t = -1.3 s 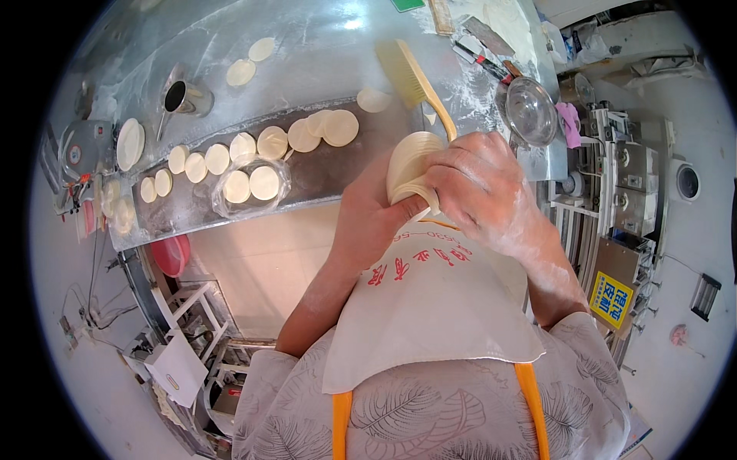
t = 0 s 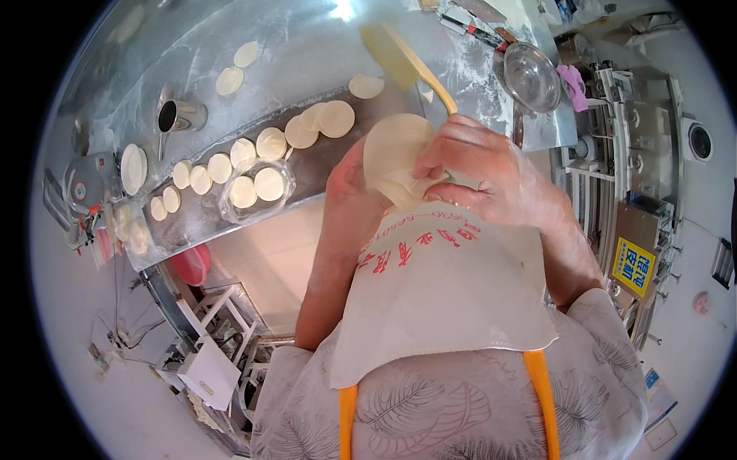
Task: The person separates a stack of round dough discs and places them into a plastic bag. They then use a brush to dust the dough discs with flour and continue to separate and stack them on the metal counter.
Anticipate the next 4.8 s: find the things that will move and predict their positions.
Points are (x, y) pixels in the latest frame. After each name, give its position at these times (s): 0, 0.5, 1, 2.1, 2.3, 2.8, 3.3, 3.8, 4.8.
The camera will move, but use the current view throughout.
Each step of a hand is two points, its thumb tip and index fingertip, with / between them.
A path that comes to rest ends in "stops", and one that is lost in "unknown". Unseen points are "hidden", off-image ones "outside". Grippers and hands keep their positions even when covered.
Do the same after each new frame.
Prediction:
small bunch of torn dough discs: hidden hidden hidden hidden hidden hidden (411, 183) (419, 169) (400, 170)
left hand: (400, 187)/(395, 131) (399, 184)/(398, 130) (405, 185)/(389, 127) (407, 188)/(403, 135) (407, 189)/(403, 136) (405, 183)/(396, 133) (403, 180)/(397, 133) (399, 173)/(395, 129) (405, 173)/(404, 142)
right hand: (441, 194)/(428, 173) (436, 188)/(434, 172) (432, 184)/(432, 176) (432, 192)/(434, 187) (432, 192)/(438, 187) (439, 187)/(440, 185) (437, 174)/(439, 168) (457, 158)/(457, 135) (412, 180)/(411, 161)

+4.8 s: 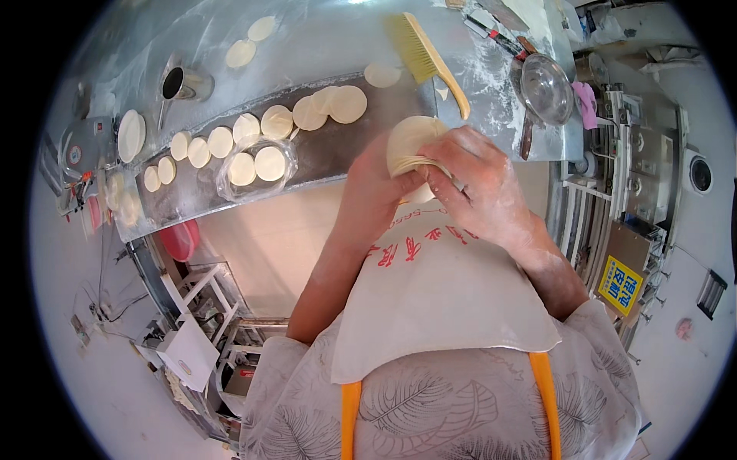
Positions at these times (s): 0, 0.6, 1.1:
stack of round dough discs: (413, 151) (352, 154) (345, 162)
small bunch of torn dough discs: (418, 164) (474, 104) (433, 123)
left hand: (423, 168)/(423, 137) (342, 159)/(344, 136) (338, 166)/(336, 147)
right hand: (428, 176)/(431, 157) (487, 102)/(480, 91) (434, 114)/(436, 108)

